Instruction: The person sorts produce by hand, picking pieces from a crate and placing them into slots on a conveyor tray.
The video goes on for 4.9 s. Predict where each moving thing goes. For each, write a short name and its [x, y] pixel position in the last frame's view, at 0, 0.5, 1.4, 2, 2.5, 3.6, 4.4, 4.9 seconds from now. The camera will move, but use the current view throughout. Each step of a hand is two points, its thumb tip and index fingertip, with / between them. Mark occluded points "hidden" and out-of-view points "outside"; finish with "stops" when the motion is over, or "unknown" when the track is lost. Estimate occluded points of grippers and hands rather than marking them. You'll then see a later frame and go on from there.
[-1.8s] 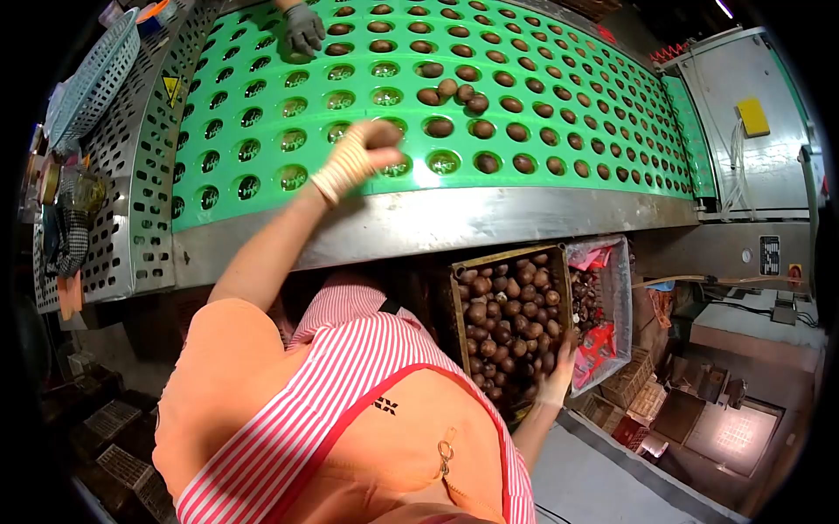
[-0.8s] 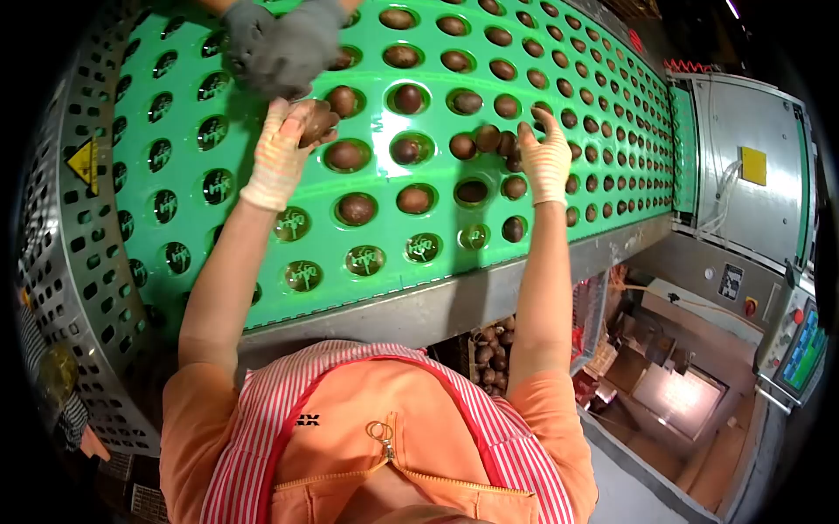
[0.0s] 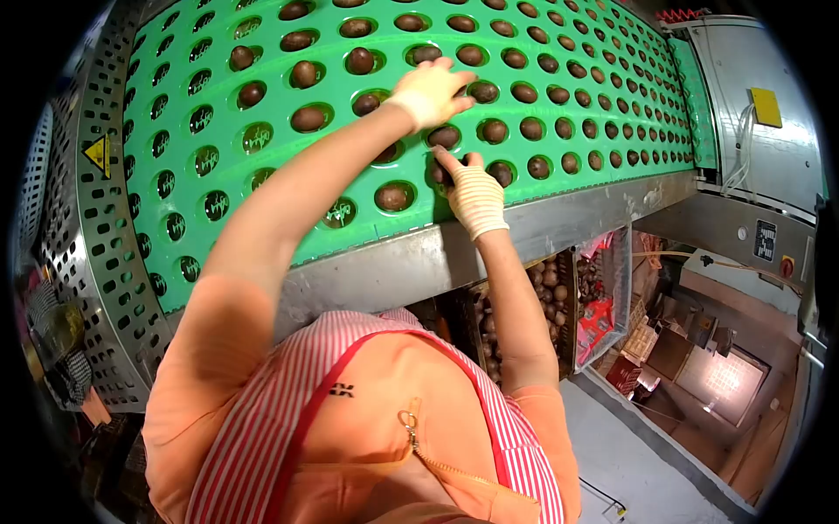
cluster of dark passion fruits: [446, 170] [471, 194] hidden hidden hidden hidden hidden hidden
handful of dark passion fruits: hidden hidden hidden hidden hidden hidden [512, 317] [403, 299]
handful of dark passion fruits: hidden hidden hidden hidden hidden [534, 327] [519, 370] [451, 282]
left hand: [461, 98]/[468, 81] [307, 168]/[307, 130] [226, 167]/[230, 142] [261, 83]/[258, 66] [263, 94]/[251, 84] [487, 349]/[493, 321] [508, 338]/[498, 322] [409, 329]/[411, 303]
right hand: [452, 184]/[439, 152] [461, 191]/[471, 176] [352, 56]/[362, 34] [366, 115]/[354, 100] [323, 230]/[317, 207] [512, 330]/[532, 319] [551, 368]/[536, 354] [429, 291]/[445, 258]

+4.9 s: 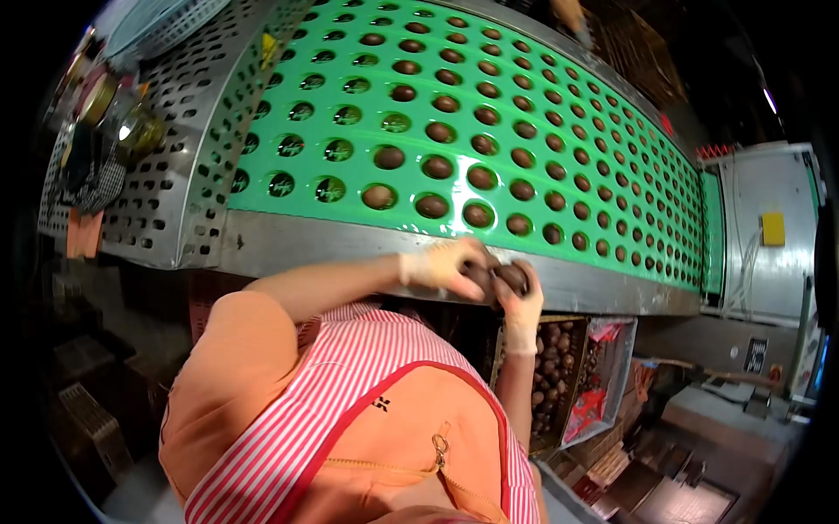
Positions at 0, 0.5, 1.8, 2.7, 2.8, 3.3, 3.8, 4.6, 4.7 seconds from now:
handful of dark passion fruits: [477, 274] [289, 130] hidden hidden hidden hidden hidden hidden hidden
handful of dark passion fruits: [513, 279] [397, 123] hidden hidden hidden hidden hidden hidden hidden
left hand: [476, 297]/[478, 284] [295, 142]/[288, 122] [295, 146]/[300, 122] [356, 89]/[363, 77] [355, 87]/[360, 72] [515, 387]/[547, 368] [504, 391]/[520, 372] [500, 387]/[512, 367] [497, 384]/[510, 367]
right hand: [495, 279]/[511, 262] [414, 131]/[403, 114] [477, 212]/[480, 197] [503, 435]/[508, 433] [503, 440]/[508, 438] [509, 399]/[531, 395] [511, 406]/[530, 404] [504, 402]/[517, 395] [504, 403]/[516, 398]

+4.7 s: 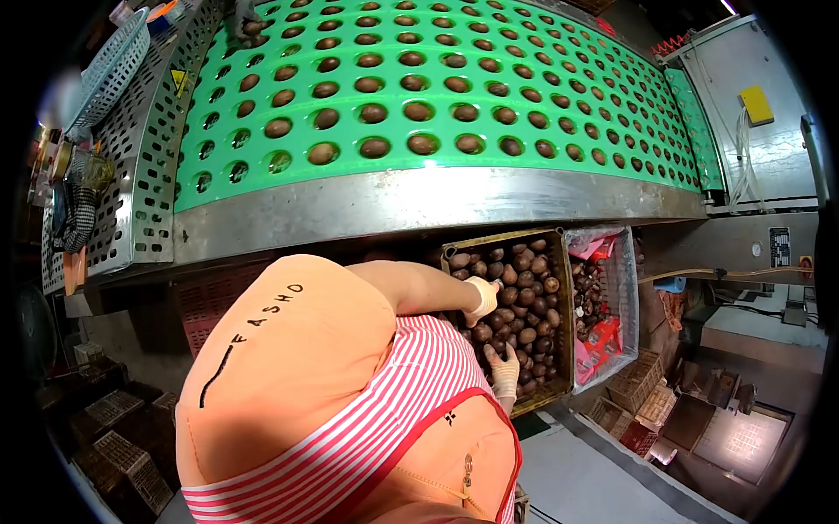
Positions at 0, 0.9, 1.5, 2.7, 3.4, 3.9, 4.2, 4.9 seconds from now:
handful of dark passion fruits: [497, 351] [517, 364] [462, 101] hidden hidden hidden hidden hidden
handful of dark passion fruits: [490, 288] [497, 297] [403, 146] hidden hidden hidden hidden hidden
double handful of passion fruits: hidden hidden hidden hidden [538, 307] [537, 313] [534, 309] [527, 353]
left hand: [467, 324]/[481, 304] [478, 326]/[500, 310] [398, 159]/[397, 141] [479, 147]/[481, 135] [517, 287]/[559, 267] [520, 310]/[562, 284] [517, 316]/[559, 287] [519, 373]/[546, 338]
right hand: [483, 346]/[502, 340] [534, 357]/[524, 347] [456, 113]/[470, 95] [481, 285]/[491, 274] [539, 327]/[561, 333] [563, 322]/[553, 321] [560, 305]/[551, 310] [550, 355]/[532, 343]

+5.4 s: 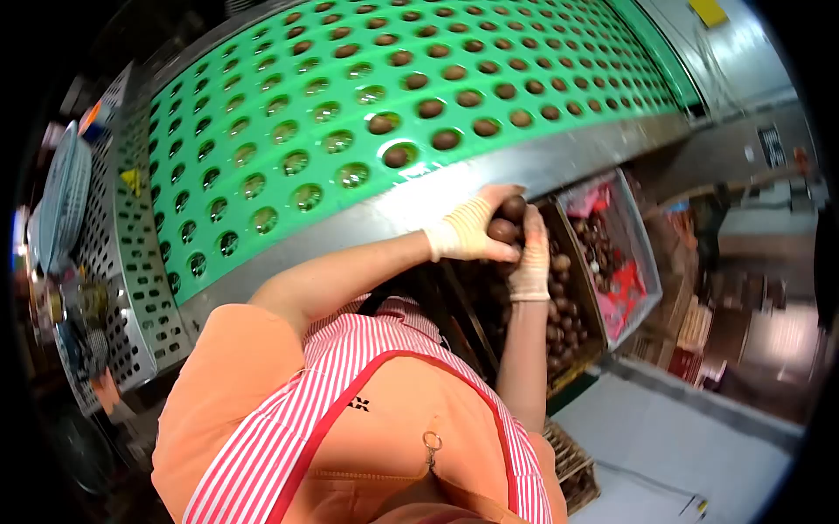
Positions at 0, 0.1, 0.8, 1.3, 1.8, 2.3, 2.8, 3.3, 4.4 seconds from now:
double handful of passion fruits: [507, 223] [431, 179] [276, 127] hidden hidden hidden hidden hidden hidden
left hand: [513, 259]/[517, 188] [444, 213]/[435, 142] [284, 138]/[283, 123] [327, 98]/[331, 75] [317, 122]/[321, 108] [348, 148]/[350, 132] [379, 239]/[385, 222] [488, 291]/[502, 268] [496, 303]/[513, 283]
right hand: [535, 207]/[515, 202] [451, 161]/[433, 166] [328, 92]/[340, 94] [337, 73]/[347, 41] [354, 150]/[350, 134] [531, 261]/[537, 252] [545, 246]/[547, 242] [545, 262]/[554, 245] [510, 295]/[522, 276]

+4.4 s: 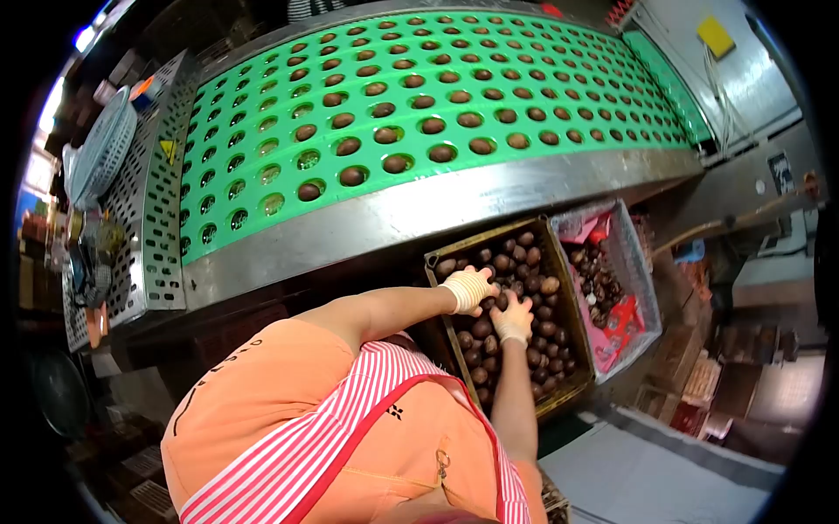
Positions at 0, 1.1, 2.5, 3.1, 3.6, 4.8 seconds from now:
handful of dark passion fruits: [485, 282] [264, 145] hidden hidden hidden hidden
handful of dark passion fruits: [506, 301] [431, 173] [289, 197] hidden hidden hidden
left hand: [474, 313]/[494, 296] [266, 143]/[262, 135] [278, 112]/[281, 101] [346, 110]/[345, 85] [460, 326]/[480, 305] [457, 327]/[459, 308]
right hand: [492, 310]/[507, 293] [408, 177]/[428, 163] [287, 213]/[278, 196] [471, 356]/[492, 350] [487, 361]/[507, 361] [468, 368]/[488, 366]

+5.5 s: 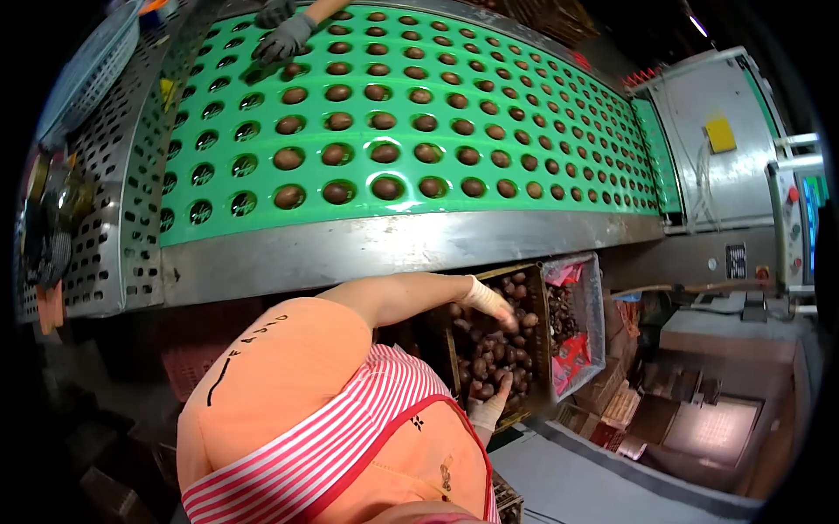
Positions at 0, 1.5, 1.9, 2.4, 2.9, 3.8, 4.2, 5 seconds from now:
handful of dark passion fruits: [496, 314] [219, 107] hidden hidden hidden hidden hidden hidden
handful of dark passion fruits: [486, 388] [250, 106] hidden hidden hidden hidden hidden hidden
handful of dark passion fruits: hidden hidden hidden hidden hidden [503, 299] [508, 302] [527, 295]
left hand: [512, 327]/[510, 330] [225, 97]/[227, 95] [248, 127]/[249, 117] [285, 150]/[277, 126] [360, 159]/[361, 129] [484, 315]/[501, 305] [489, 328]/[503, 310] [534, 319]/[530, 299]
right hand: [509, 375]/[504, 369] [246, 117]/[241, 101] [262, 92]/[262, 80] [355, 232]/[354, 221] [479, 366]/[496, 364] [497, 350]/[510, 336] [497, 349]/[508, 338] [507, 349]/[517, 342]

